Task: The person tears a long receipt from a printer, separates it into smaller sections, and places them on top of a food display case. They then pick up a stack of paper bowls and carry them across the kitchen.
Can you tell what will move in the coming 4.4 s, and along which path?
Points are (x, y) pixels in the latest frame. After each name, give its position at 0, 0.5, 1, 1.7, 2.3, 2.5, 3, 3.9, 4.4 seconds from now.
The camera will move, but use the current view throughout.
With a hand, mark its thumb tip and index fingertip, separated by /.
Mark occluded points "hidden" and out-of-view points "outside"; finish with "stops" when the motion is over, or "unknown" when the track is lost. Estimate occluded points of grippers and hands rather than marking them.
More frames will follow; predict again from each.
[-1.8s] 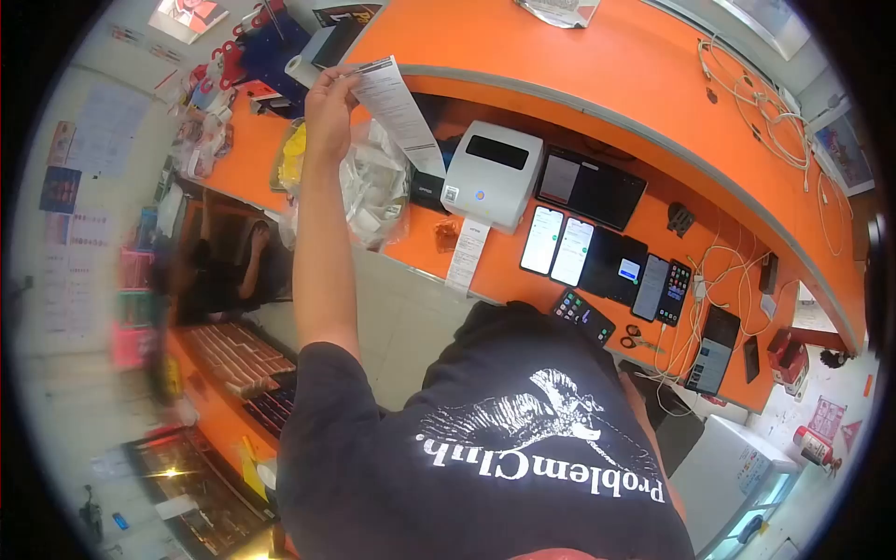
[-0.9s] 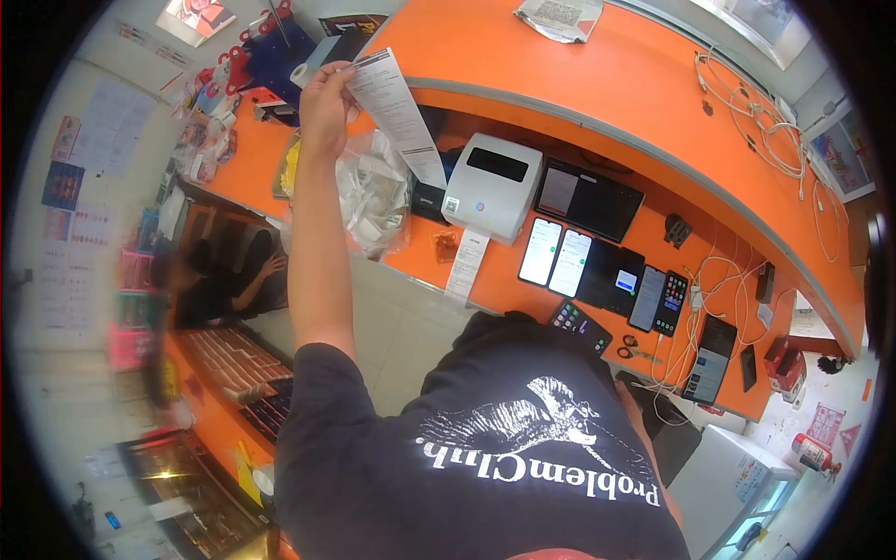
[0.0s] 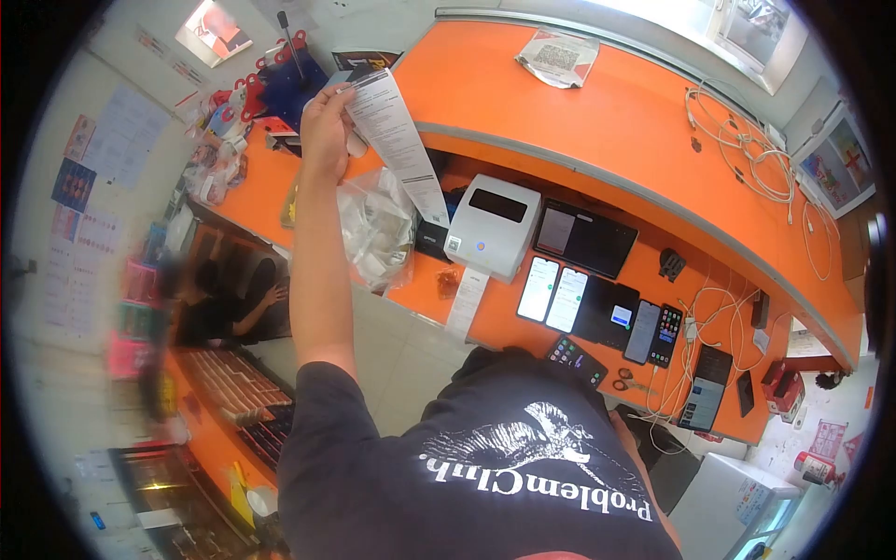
long white printed receipt: (399, 144) (397, 141) (396, 140) (393, 140) (382, 137) (379, 135) (377, 131) (362, 136) (359, 131)
left hand: (349, 90)/(352, 85) (337, 79)/(346, 74) (332, 77)/(340, 72) (328, 68)/(334, 63) (314, 64)/(316, 56) (307, 60)/(311, 53) (290, 54)/(291, 45) (262, 45)/(264, 36) (247, 38)/(252, 28)
right hand: (608, 411)/(595, 418) (608, 411)/(596, 416) (601, 421)/(596, 418) (599, 422)/(596, 417) (605, 414)/(596, 420) (610, 411)/(600, 418) (607, 412)/(598, 417) (607, 413)/(598, 416) (591, 320)/(603, 289)

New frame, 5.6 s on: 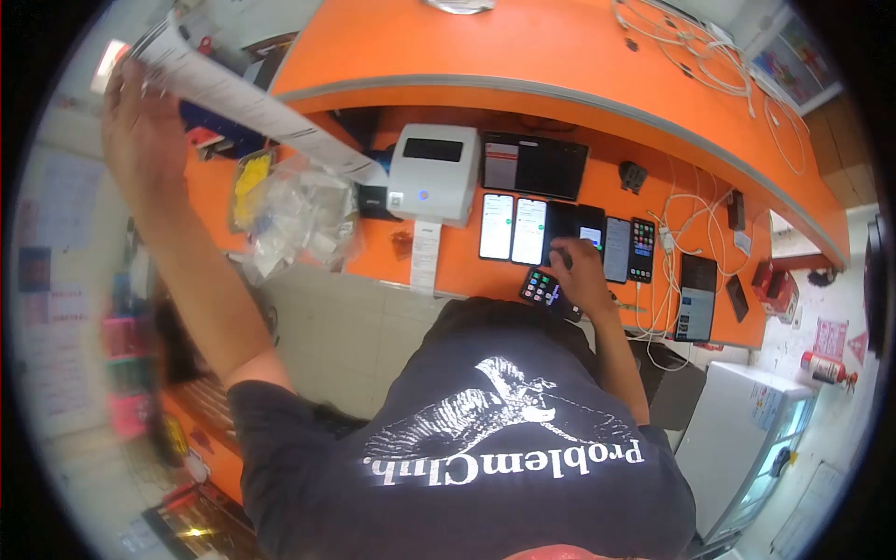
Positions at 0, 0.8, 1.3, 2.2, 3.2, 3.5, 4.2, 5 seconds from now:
long white printed receipt: (255, 109) (217, 216) (382, 289) (376, 313) (327, 325) (325, 323) (350, 304) (407, 336)
left hand: (129, 71)/(135, 59) (134, 161)/(140, 130) (373, 184)/(361, 156) (371, 339)/(392, 322) (329, 368)/(352, 354) (329, 372)/(351, 352) (321, 361)/(339, 343) (339, 369)/(357, 349)
right hand: (554, 257)/(556, 246) (223, 260)/(242, 254) (417, 366)/(416, 351) (371, 292)/(379, 267) (292, 213)/(344, 160) (282, 196)/(336, 141) (424, 82)/(470, 47) (717, 122)/(715, 97)

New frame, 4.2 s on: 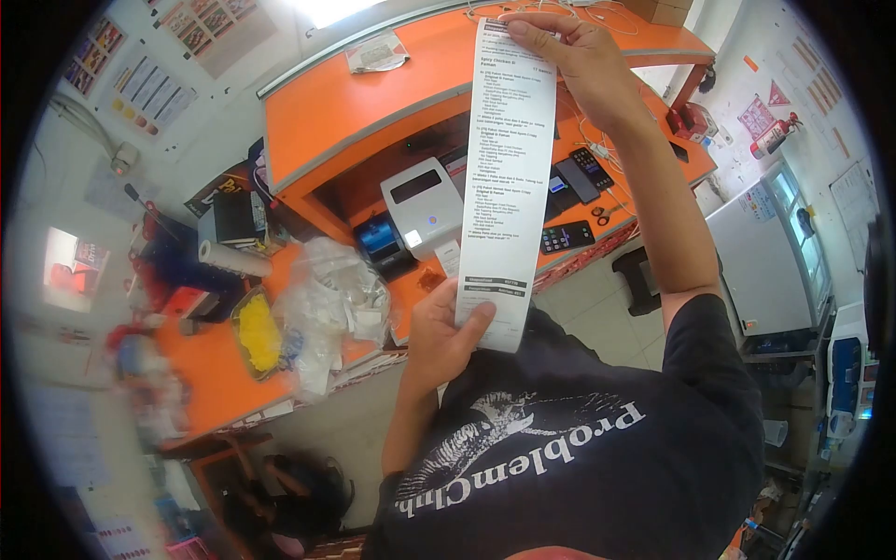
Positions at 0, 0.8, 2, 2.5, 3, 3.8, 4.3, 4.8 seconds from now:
long white printed receipt: (507, 185) (553, 177) (612, 225) (587, 263) (570, 264) (574, 232) (586, 216) (612, 203)
left hand: (487, 304)/(490, 280) (503, 304)/(504, 279) (512, 332)/(520, 317) (467, 343)/(474, 332) (427, 353)/(432, 341) (426, 354)/(427, 346) (438, 358)/(440, 348) (455, 354)/(456, 345)
right hand: (515, 30)/(505, 27) (590, 8)/(581, 8) (703, 91)/(695, 82) (716, 140)/(711, 133) (714, 132)/(710, 127) (707, 74)/(698, 66) (716, 34)/(707, 27) (731, 16)/(720, 11)

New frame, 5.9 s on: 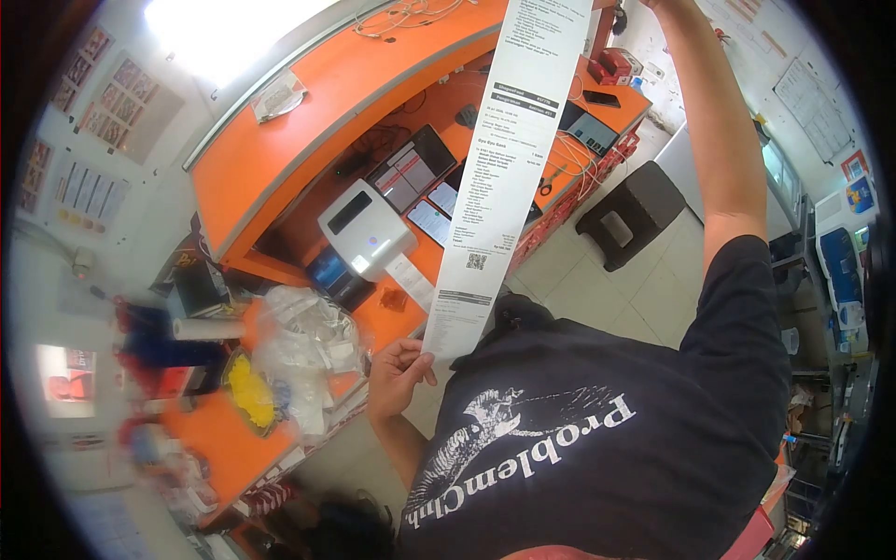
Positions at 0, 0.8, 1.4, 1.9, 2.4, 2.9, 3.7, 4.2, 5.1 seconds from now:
long white printed receipt: (507, 168) (476, 167) (444, 112) (456, 121) (448, 163) (427, 281) (395, 316) (403, 318) (408, 332)
left hand: (429, 356)/(428, 350) (417, 354)/(416, 349) (414, 206)/(423, 202) (428, 205)/(430, 198) (409, 218)/(409, 220) (406, 262)/(401, 261) (370, 314)/(373, 315) (377, 321)/(377, 322) (388, 322)/(389, 321)
right hand: outside outside outside outside (470, 29)/(455, 10) (416, 258)/(418, 252) (420, 238)/(428, 232) (398, 276)/(402, 271) (391, 312)/(393, 305)

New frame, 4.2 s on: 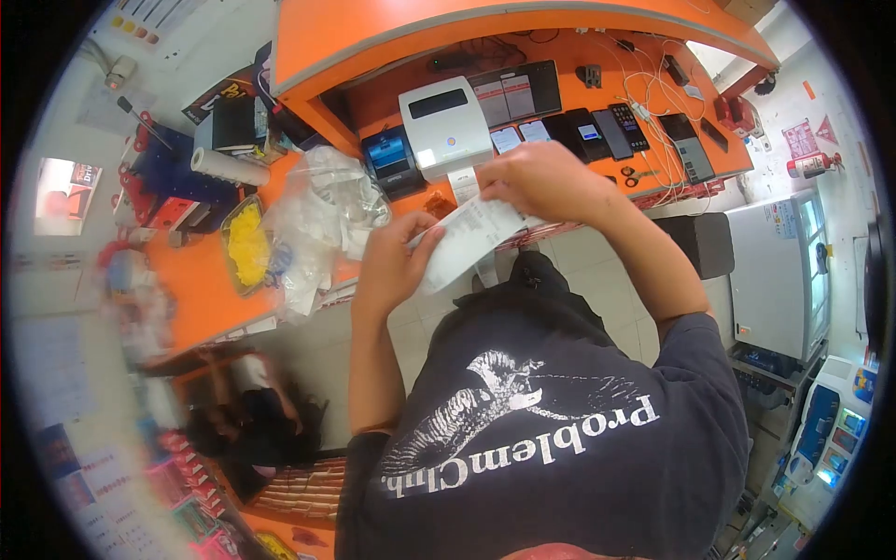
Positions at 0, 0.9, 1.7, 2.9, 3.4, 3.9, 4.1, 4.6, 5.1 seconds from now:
long white printed receipt: (469, 238) (464, 254) (484, 245) (476, 249) (466, 237) (478, 228) (482, 223) (489, 192) (473, 218)
short white receipt section: hidden hidden hidden hidden hidden hidden hidden (428, 249) (453, 278)
left hand: (439, 229)/(436, 228) (449, 234)/(447, 233) (429, 238)/(423, 238) (439, 220)/(435, 211) (447, 261)/(417, 210) (457, 280)/(433, 219) (456, 280)/(443, 225) (433, 265)/(421, 225) (451, 239)/(448, 235)
right hand: (487, 193)/(491, 189) (460, 226)/(462, 219) (486, 221)/(487, 214) (466, 236)/(465, 228) (466, 217)/(468, 212) (468, 207)/(465, 200) (473, 200)/(464, 193) (502, 190)/(483, 183) (483, 232)/(458, 209)

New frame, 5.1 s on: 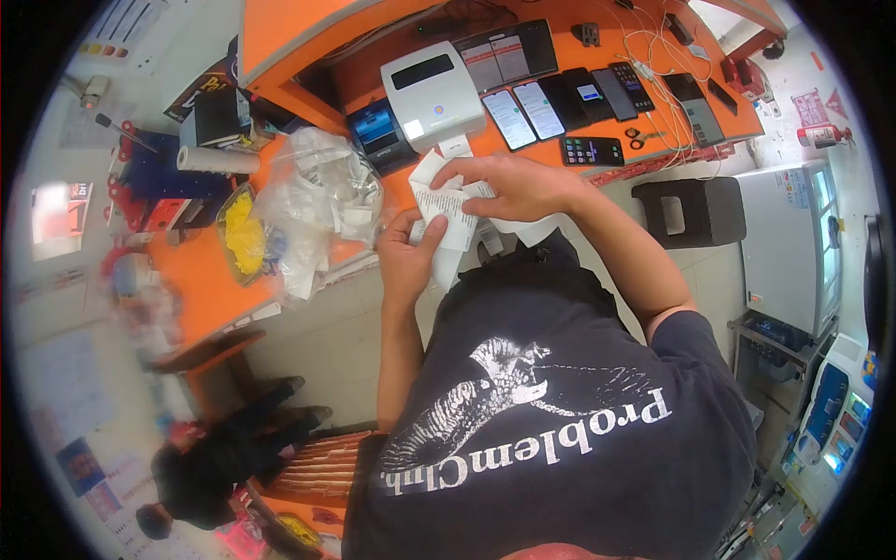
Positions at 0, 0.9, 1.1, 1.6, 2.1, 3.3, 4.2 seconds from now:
long white printed receipt: (459, 193) (470, 173) (467, 175) (453, 159) (471, 154) (493, 148) (473, 164)
short white receipt section: (444, 258) (425, 221) (401, 214) (458, 232) (472, 251) (486, 260) (495, 249)
left hand: (439, 216)/(436, 211) (425, 210)/(382, 177) (398, 206)/(362, 178) (428, 203)/(448, 197) (443, 223)/(456, 215) (460, 229)/(469, 219) (471, 235)/(473, 221)
right hand: (471, 208)/(442, 185) (500, 165)/(496, 160) (508, 145)/(502, 138) (474, 109)/(470, 92) (482, 84)/(482, 66) (506, 59)/(508, 46) (470, 87)/(475, 69)

